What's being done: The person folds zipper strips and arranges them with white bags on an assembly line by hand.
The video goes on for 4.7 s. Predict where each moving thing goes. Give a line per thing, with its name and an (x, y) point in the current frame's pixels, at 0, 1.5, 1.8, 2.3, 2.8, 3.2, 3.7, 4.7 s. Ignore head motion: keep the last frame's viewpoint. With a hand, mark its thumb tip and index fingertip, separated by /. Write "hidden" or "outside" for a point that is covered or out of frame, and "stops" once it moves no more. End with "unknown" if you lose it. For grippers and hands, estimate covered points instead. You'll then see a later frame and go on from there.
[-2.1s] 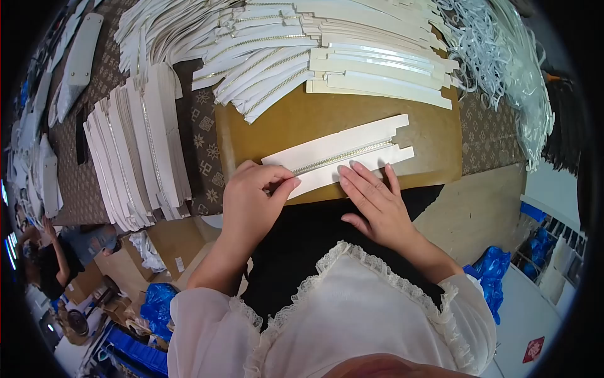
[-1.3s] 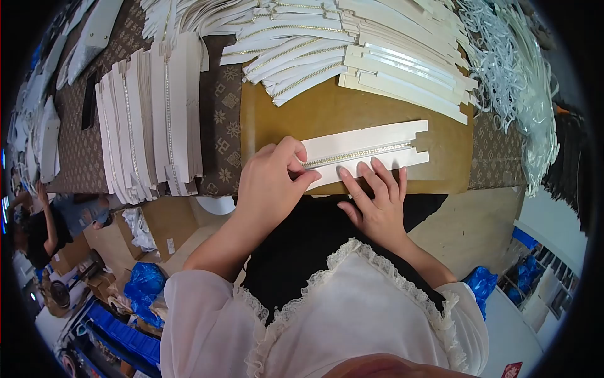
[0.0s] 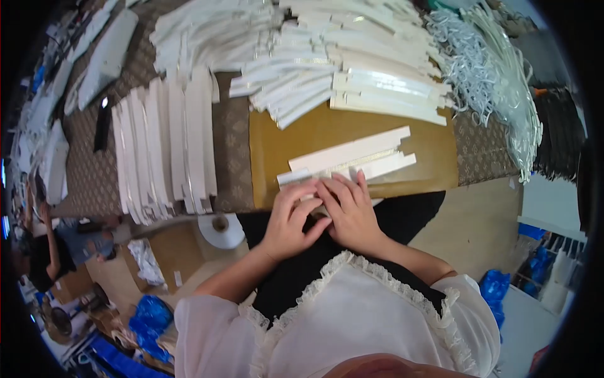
white zipper panel with gold teeth: (349, 163) (356, 173) (354, 185) (440, 187) (352, 153) (355, 149) (354, 148) (361, 166)
left hand: (328, 218)/(319, 202) (316, 212)/(324, 205) (318, 219)/(326, 214) (340, 266)/(347, 255) (301, 199)/(292, 175) (308, 180)/(306, 167) (308, 180)/(304, 164) (317, 197)/(314, 172)
right hand: (325, 214)/(318, 183) (397, 204)/(401, 185) (353, 226)/(338, 218) (434, 192)/(441, 145) (333, 190)/(333, 155) (362, 185)/(365, 153) (399, 171)/(400, 145) (414, 156)/(414, 136)

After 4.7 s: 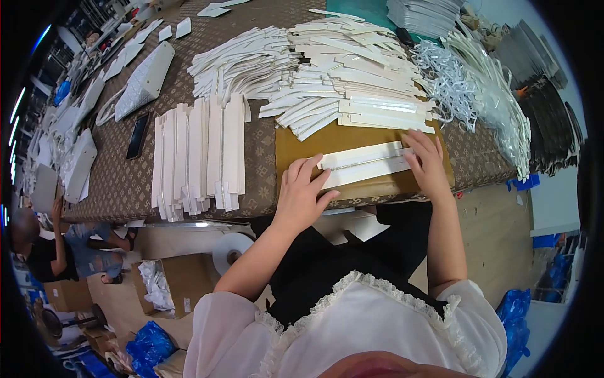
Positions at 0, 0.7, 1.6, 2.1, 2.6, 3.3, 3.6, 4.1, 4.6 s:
cream notched leather strip: (386, 122) (396, 122) (385, 114) (388, 111) (390, 109) (367, 86) (375, 85) (367, 74) (374, 80)
clear tape backing film: hidden hidden hidden hidden hidden (396, 80) (441, 80) (464, 98) hidden
left hand: (332, 192)/(328, 168) (361, 116)/(358, 101) (340, 102)/(340, 97) (343, 105)/(344, 101) (345, 105)/(345, 100) (330, 93)/(330, 90) (330, 89)/(331, 85) (330, 87)/(332, 80) (340, 92)/(341, 85)
right hand: (408, 154)/(405, 139) (373, 116)/(371, 108) (348, 101)/(348, 97) (351, 106)/(351, 100) (355, 104)/(352, 98) (415, 73)/(411, 72) (473, 83)/(469, 80) (480, 95)/(476, 90) (431, 106)/(435, 83)

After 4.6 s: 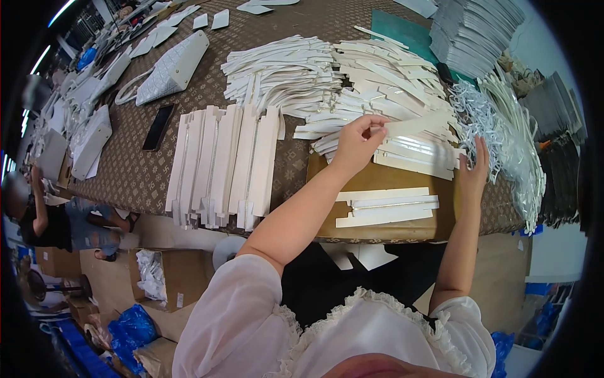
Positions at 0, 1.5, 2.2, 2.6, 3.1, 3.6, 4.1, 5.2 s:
cream notched leather strip: (418, 125) (467, 187) (467, 187) (488, 197) (439, 235) (429, 231) (443, 217) (398, 223)
left hand: (385, 132)/(386, 124) (526, 340)/outside (506, 305)/outside (439, 280)/(425, 307) (382, 253)/(387, 243) (374, 249)/(378, 244) (346, 228)/(343, 212) (340, 231)/(341, 206)
right hand: (464, 157)/(473, 136) (464, 178)/(472, 174) (463, 177)/(472, 174) (483, 188)/(485, 186) (448, 229)/(449, 227) (425, 230)/(432, 213) (423, 214)/(429, 206) (364, 221)/(375, 214)

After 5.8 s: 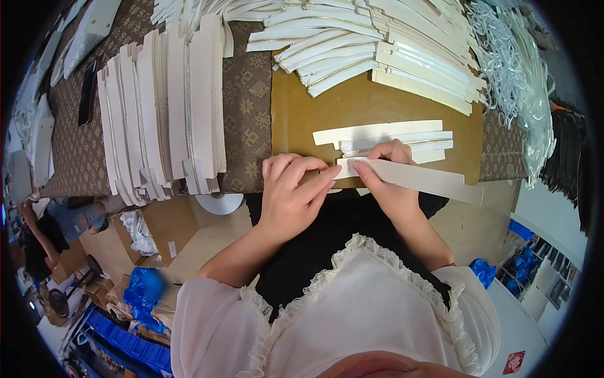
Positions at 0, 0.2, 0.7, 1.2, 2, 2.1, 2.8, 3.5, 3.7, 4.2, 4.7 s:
cream notched leather strip: (406, 176) (406, 176) (410, 178) (407, 166) (405, 157) stops
left hand: (324, 182)/(335, 166) (319, 186)/(341, 171) (327, 201)/(338, 178) (336, 199)/(346, 181) (334, 192)/(350, 172) (335, 189)/(352, 169) (338, 184)/(357, 160) (374, 191)/(392, 161) (373, 188)/(392, 160) (377, 187)/(394, 161) (408, 182)/(423, 159)
right hand: (357, 164)/(373, 158) (357, 165)/(371, 160) (357, 163)/(372, 157) (400, 164)/(407, 161) (404, 158)/(413, 149) (404, 159)/(413, 151) (403, 161)/(414, 161) (416, 159)/(428, 157) (443, 157)/(449, 159) stops

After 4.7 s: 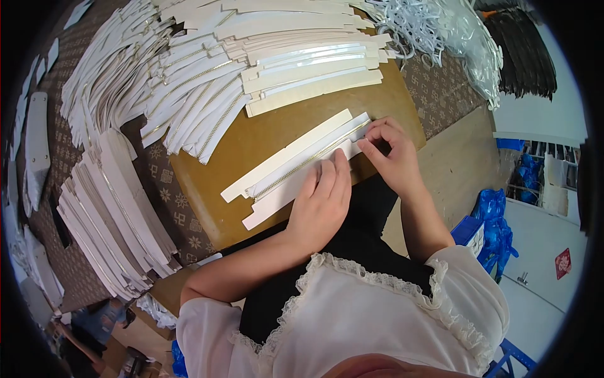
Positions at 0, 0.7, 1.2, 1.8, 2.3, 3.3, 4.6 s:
cream notched leather strip: (307, 178) (310, 178) (310, 177) (306, 194) stops
left hand: (334, 191)/(338, 161) (338, 183)/(347, 154) (339, 184)/(349, 153) (327, 202)/(326, 166) (284, 240)/(262, 211) (275, 245)/(262, 222) (256, 232)/(233, 216)
right hand: (362, 145)/(368, 144) (367, 145)/(373, 144) (367, 143)/(373, 141) (344, 178)/(347, 140) (321, 198)/(331, 155) (282, 239)/(264, 209) (357, 122)/(359, 83)

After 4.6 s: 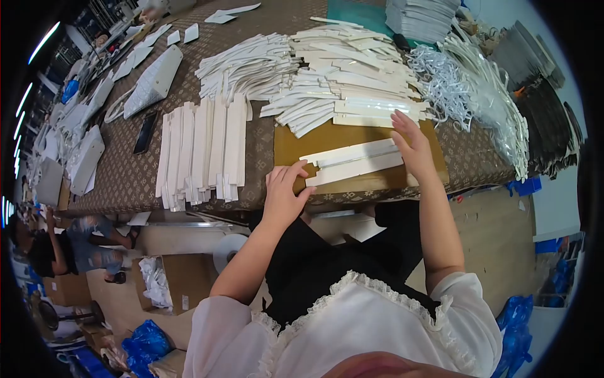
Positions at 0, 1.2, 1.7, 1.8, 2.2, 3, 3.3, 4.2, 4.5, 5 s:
cream notched leather strip: (357, 169) (352, 157) stops
cream notched leather strip: (376, 120) (387, 119) (378, 117) (377, 118) (381, 117) (375, 111) (361, 91) (354, 105) (354, 111) (412, 159)
clear tape backing film: hidden hidden hidden hidden hidden (344, 98) (407, 71) hidden hidden hidden
left hand: (312, 190)/(306, 162) (346, 112)/(348, 108) (333, 109)/(334, 106) (332, 109)/(333, 105) (336, 110)/(339, 105) (329, 105)/(330, 101) (322, 100)/(322, 97) (341, 107)/(340, 98) (344, 109)/(341, 100) (333, 155)/(330, 137)
right hand: (394, 134)/(396, 111) (352, 108)/(354, 104) (340, 109)/(341, 106) (338, 107)/(340, 105) (341, 105)/(341, 101) (352, 89)/(353, 89) (439, 64)/(434, 64) (392, 121)/(393, 120) (355, 169)/(352, 157) (379, 146)/(381, 126)

